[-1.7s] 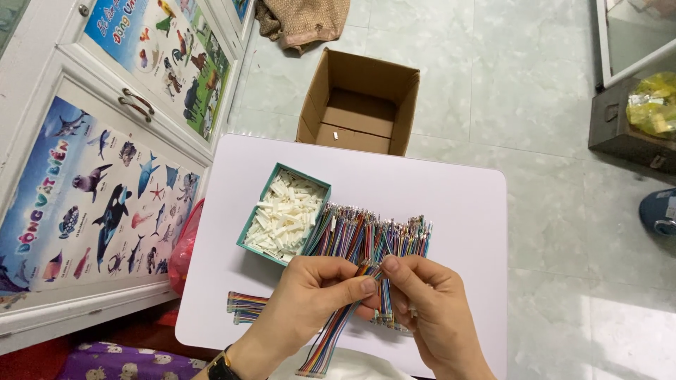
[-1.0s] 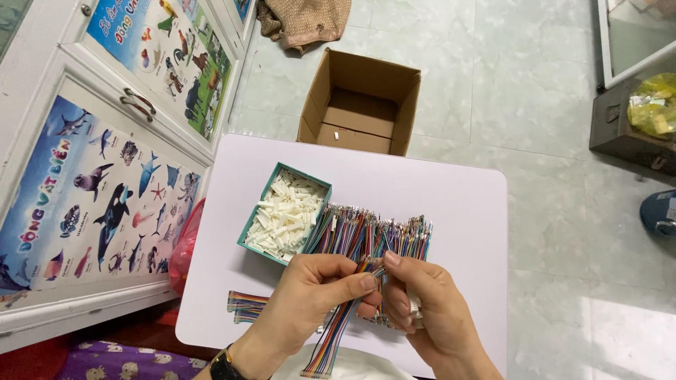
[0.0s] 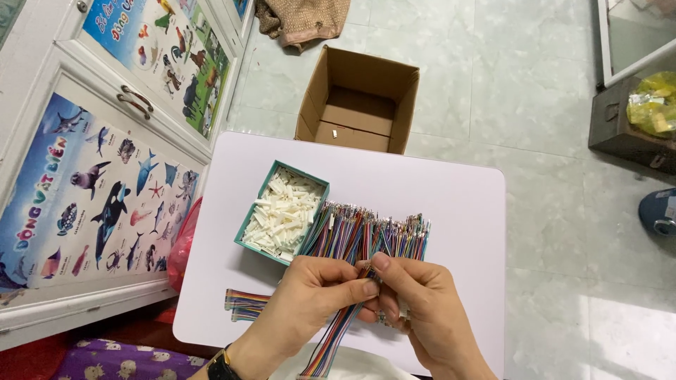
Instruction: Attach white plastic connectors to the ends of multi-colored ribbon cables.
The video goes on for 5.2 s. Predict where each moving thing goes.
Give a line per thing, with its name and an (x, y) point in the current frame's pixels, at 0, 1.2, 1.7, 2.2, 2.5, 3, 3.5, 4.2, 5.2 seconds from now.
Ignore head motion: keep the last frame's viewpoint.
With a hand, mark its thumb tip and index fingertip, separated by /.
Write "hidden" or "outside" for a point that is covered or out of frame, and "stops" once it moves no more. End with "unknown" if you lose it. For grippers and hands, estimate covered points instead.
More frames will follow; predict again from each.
right hand: (384, 258)/(370, 284) (393, 258)/(384, 282) (389, 265)/(370, 271) (383, 266)/(375, 266) (380, 269)/(375, 264) (389, 272)/(376, 270) (398, 258)/(372, 279) (388, 266)/(374, 272) (391, 264)/(372, 270)

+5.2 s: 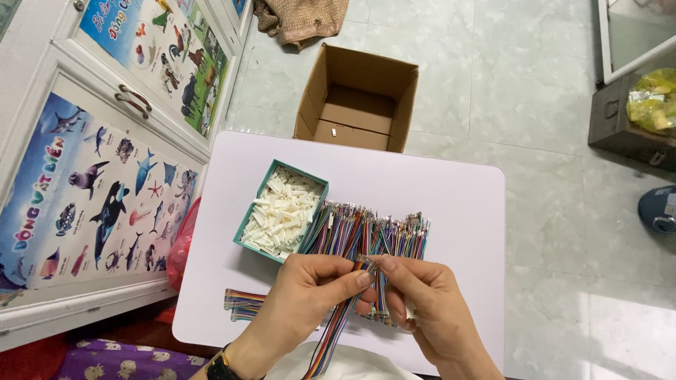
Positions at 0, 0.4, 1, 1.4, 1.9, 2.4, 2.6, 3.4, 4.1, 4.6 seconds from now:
multi-colored ribbon cable: (336, 319) (336, 319) (332, 308) (325, 325) (308, 317) (291, 312) (286, 310) (280, 312) (284, 304) (290, 296)
white plastic connector: hidden hidden hidden (382, 269) (370, 290) (360, 292) (357, 290) (347, 300) (346, 293) (343, 282)
handful of white plastic connectors: (410, 310) (409, 307) (408, 303) (408, 301) (415, 316) (405, 320) (399, 324) (388, 311) (385, 308) (378, 300)
left hand: (366, 279)/(373, 287) (366, 281)/(374, 286) (363, 273)/(370, 284) (366, 301)/(374, 309) (356, 304)/(355, 316) (343, 303)/(339, 315) (338, 302)/(335, 312) (330, 313)/(327, 323) (331, 304)/(322, 321) (323, 296)/(313, 307)
right hand: (389, 262)/(371, 269) (374, 255)/(369, 266) (387, 250)/(370, 271) (395, 273)/(383, 261) (381, 295)/(368, 289) (371, 292)/(358, 287) (368, 293)/(356, 288) (354, 304)/(351, 298) (349, 302)/(346, 292) (347, 288)/(343, 282)

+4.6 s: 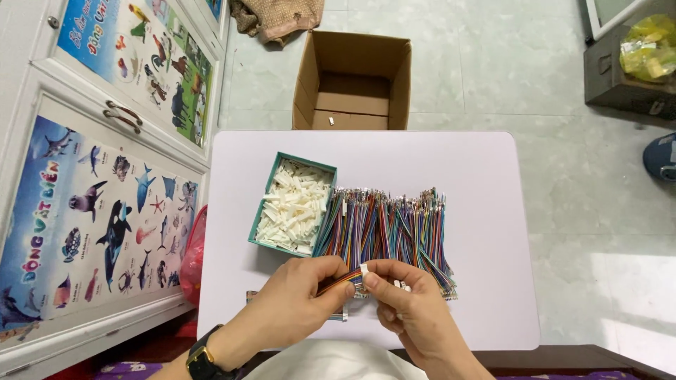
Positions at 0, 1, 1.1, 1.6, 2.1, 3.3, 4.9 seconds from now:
multi-colored ribbon cable: (312, 296) (316, 295) (315, 296) (311, 297) (308, 289) (305, 272) (307, 321)
white plastic connector: (364, 273) (370, 278) (367, 279) (361, 281) (370, 276) (366, 277) (351, 322)
handful of white plastic connectors: (402, 287) (410, 289) (406, 288) (399, 292) (404, 311) (401, 302) hidden
left hand: (347, 290)/(337, 303) (355, 289)/(349, 297) (352, 289)/(340, 298) (347, 292)/(337, 302) (345, 290)/(356, 274) (350, 292)/(358, 277) outside
right hand: (369, 279)/(363, 274) (377, 282)/(373, 277) (375, 282)/(370, 277) (369, 284)/(363, 280) (379, 274)/(371, 272) (374, 279)/(366, 273) (394, 294)/(401, 301)

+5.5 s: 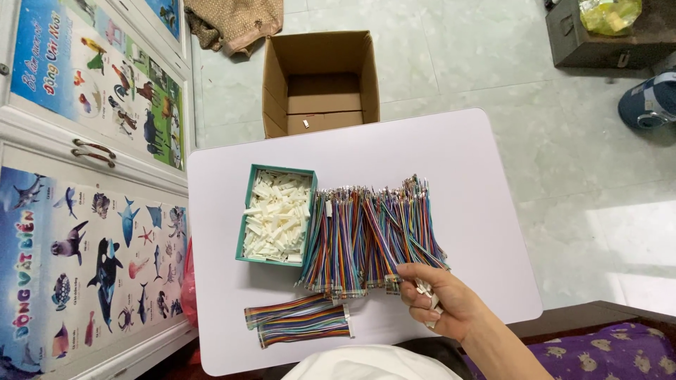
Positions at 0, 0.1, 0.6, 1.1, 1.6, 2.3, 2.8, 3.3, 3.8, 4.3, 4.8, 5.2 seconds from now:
multi-colored ribbon cable: (377, 239) (376, 239) (369, 246) (363, 230) (365, 236) (363, 315) (357, 314) (353, 320) (352, 323) (354, 324) (341, 328) (322, 303)
handful of white plastic connectors: (427, 296) (425, 298) (431, 309) (424, 295) (425, 293) (432, 281) (438, 270) (428, 268) (428, 271) (426, 270) (404, 282) (409, 283)
left hand: (144, 168)/(167, 158) (154, 178)/(175, 167) (89, 243)/(162, 206) (322, 323)/(331, 284) (377, 260)/(389, 260) (387, 280)/(392, 288) (384, 279)/(387, 289) (379, 281)/(387, 293) (381, 284)/(384, 296) (383, 287)/(387, 302) (380, 296)/(387, 300) (362, 278)/(371, 279)
right hand: (406, 268)/(410, 279) (402, 270)/(404, 282) (405, 286)/(411, 294) (386, 287)/(383, 298) (390, 290)/(391, 301) (402, 248)/(386, 261) (397, 262)/(383, 261) (384, 256)/(375, 269) (391, 252)/(380, 274) (386, 257)/(378, 270) (409, 266)/(382, 243) (401, 262)/(391, 250)

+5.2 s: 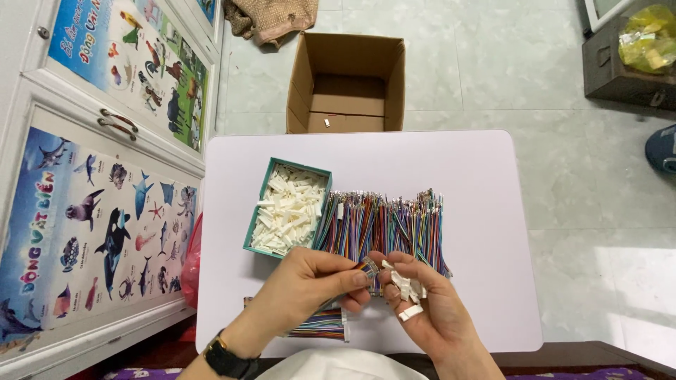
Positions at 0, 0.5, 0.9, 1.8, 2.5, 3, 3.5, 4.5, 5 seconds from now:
multi-colored ribbon cable: (319, 299) (318, 310) (317, 315) (313, 316) (308, 316) (309, 320) (311, 320) (312, 300) (307, 304)
white plastic connector: (388, 266) (378, 280) (372, 287) (378, 296) (373, 298) (373, 300) (370, 300) (367, 281) (363, 283)
handful of white plastic connectors: (407, 291) (409, 317) (415, 303) (420, 316) (417, 307) (413, 302) (404, 299) (396, 293) (394, 293)
left hand: (362, 280)/(371, 282) (366, 291)/(375, 295) (368, 305)/(373, 312) (360, 309)/(359, 323) (355, 308)/(354, 319) (357, 313)/(355, 323) (363, 313)/(356, 326) (350, 291)/(337, 302) (351, 294)/(340, 306)
right hand: (402, 269)/(393, 256) (384, 283)/(371, 275) (383, 294)/(369, 280) (391, 297)/(375, 287) (384, 300)/(374, 290) (382, 303)/(376, 292) (375, 303)/(371, 299) (371, 285)/(366, 276) (369, 289)/(364, 281)

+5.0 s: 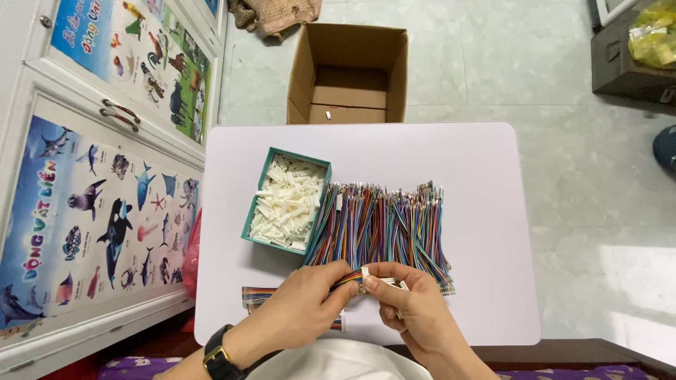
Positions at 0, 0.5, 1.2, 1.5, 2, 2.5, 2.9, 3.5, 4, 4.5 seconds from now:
multi-colored ribbon cable: (307, 293) (306, 293) (289, 304) stops
multi-colored ribbon cable: hidden hidden hidden (361, 240) (363, 239) (365, 230) (381, 236) (351, 273) (355, 303) (352, 309)
handful of white plastic connectors: (396, 287) (395, 289) (420, 296) (419, 297) (416, 298) (414, 299) hidden hidden hidden hidden
left hand: (352, 287)/(342, 299) (348, 286)/(344, 300) (337, 296)/(331, 285) (352, 291)/(355, 272) (369, 292)/(367, 273) (369, 270)/(368, 269) (383, 288)/(394, 291) (364, 222)/(378, 226) (390, 274)/(395, 279) (382, 270)/(387, 277)
right hand: (371, 283)/(366, 274) (369, 283)/(365, 276) (406, 270)/(394, 277) (376, 277)/(373, 295) (392, 269)/(385, 282) (395, 266)/(384, 273) (390, 283)/(381, 288) (388, 295)/(375, 291) (399, 245)/(392, 265) (396, 244)/(390, 264)

